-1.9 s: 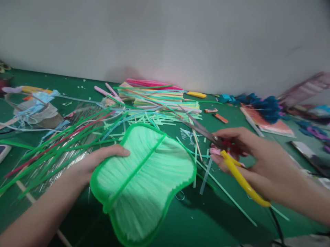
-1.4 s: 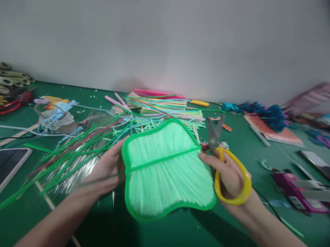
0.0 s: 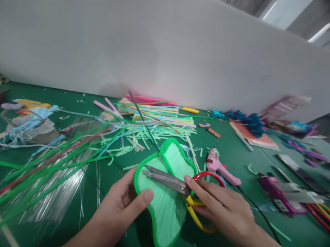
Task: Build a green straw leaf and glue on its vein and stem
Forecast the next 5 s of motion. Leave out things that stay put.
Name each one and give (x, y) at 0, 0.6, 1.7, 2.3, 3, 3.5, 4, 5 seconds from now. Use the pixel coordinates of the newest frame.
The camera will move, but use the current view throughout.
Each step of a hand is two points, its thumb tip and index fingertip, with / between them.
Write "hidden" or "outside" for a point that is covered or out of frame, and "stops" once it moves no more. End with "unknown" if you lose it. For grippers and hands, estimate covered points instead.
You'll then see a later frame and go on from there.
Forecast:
green straw leaf with stem: (167, 189) (170, 190) (168, 191) (172, 192) (173, 193) (158, 217) (159, 215) (157, 225)
scissors with red and yellow handles: (186, 188) (184, 193) (186, 190) (189, 190) (193, 190) (214, 171) (211, 171) (201, 172)
left hand: (153, 189)/(156, 166) (155, 190)/(157, 167) (153, 187)/(156, 168) (150, 191)/(155, 168) (149, 189)/(153, 166) (148, 174)/(146, 161) (153, 176)/(149, 165) (149, 183)/(149, 169)
right hand: (198, 196)/(190, 178) (199, 199)/(189, 178) (201, 197)/(186, 180) (204, 197)/(189, 179) (212, 197)/(196, 178) (210, 172)/(210, 167) (169, 175)/(164, 172) (147, 174)/(153, 178)

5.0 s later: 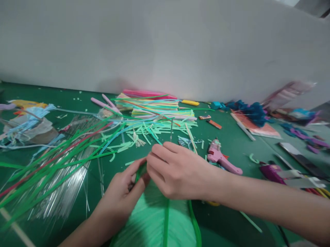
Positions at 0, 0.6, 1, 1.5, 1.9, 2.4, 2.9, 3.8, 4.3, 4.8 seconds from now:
green straw leaf with stem: (161, 216) (161, 211) (160, 215) (164, 211) (164, 214) (171, 208) (174, 206) (177, 205) (179, 206) (160, 181)
left hand: (151, 177)/(151, 163) (155, 173)/(153, 164) (155, 169)/(148, 170) (143, 160)/(142, 163) (138, 157)/(136, 161) (94, 140)/(77, 161) (150, 175)/(142, 185) (148, 181)/(141, 183) (147, 183)/(142, 187) (132, 155)/(128, 173)
right hand: (148, 168)/(155, 171) (190, 141)/(188, 150) (177, 174)/(169, 167) (174, 174)/(166, 173) (173, 177)/(164, 173) (181, 169)/(173, 168) (183, 165)/(175, 164) (183, 162)/(174, 161) (181, 159)/(173, 159) (192, 149)/(190, 146)

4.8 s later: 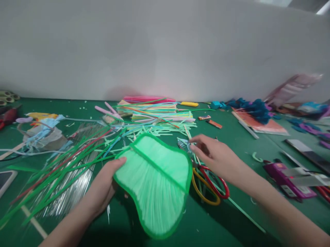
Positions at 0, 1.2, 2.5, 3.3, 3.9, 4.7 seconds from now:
green straw leaf with stem: (156, 180) (149, 160) (152, 166) (155, 167) (154, 168) (153, 160)
scissors with red and yellow handles: (196, 167) (199, 173) (179, 187) (180, 188) (180, 191) (178, 178)
left hand: (130, 157)/(127, 174) (129, 158)/(135, 172) (134, 162)/(141, 178) (133, 163)/(141, 173) (131, 163)/(138, 172) (124, 158)/(136, 153)
right hand: (187, 150)/(187, 146) (194, 203)/(190, 163) (191, 185)/(180, 177) (190, 191)/(181, 179) (193, 193)/(180, 180) (187, 174)/(181, 167)

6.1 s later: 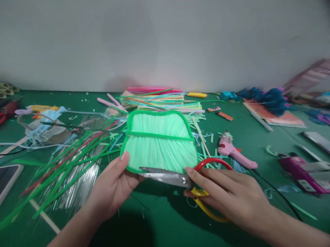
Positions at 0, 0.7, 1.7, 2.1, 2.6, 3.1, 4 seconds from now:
green straw leaf with stem: (159, 144) (157, 141) (164, 149) (164, 149) (164, 148) (164, 147) (156, 139)
scissors with red and yellow handles: (189, 181) (203, 166) (191, 168) (191, 167) (191, 164) (190, 164) (252, 159)
left hand: (130, 150)/(144, 141) (130, 150)/(141, 135) (131, 150)/(144, 146) (131, 151)/(145, 143) (130, 151)/(141, 137) (132, 150)/(144, 140) (127, 150)/(135, 132)
right hand: (196, 183)/(190, 172) (203, 165)/(195, 154) (204, 158)/(190, 156) (201, 159)/(192, 155) (194, 157)/(193, 153) (195, 156)/(193, 155) (234, 180)/(233, 145)

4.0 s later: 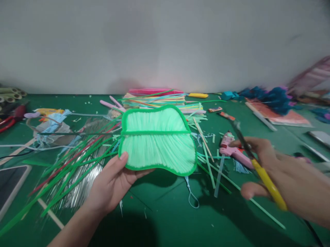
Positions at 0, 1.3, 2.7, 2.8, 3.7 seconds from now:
green straw leaf with stem: (157, 140) hidden (196, 174) (186, 172) (175, 170)
scissors with red and yellow handles: (253, 159) (225, 190) stops
right hand: (235, 180)/(234, 146) (162, 210)/(150, 194) (216, 154)/(205, 146) (203, 153)/(194, 143) (188, 143)/(178, 135)

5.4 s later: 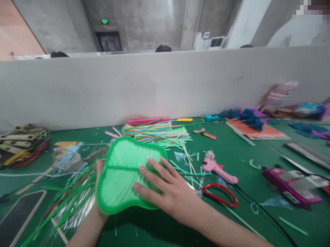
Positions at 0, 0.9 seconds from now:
green straw leaf with stem: (133, 174) (143, 174)
left hand: (129, 163)/(135, 160) (121, 167)/(127, 165)
right hand: (156, 190)/(135, 184) (176, 173)/(180, 184)

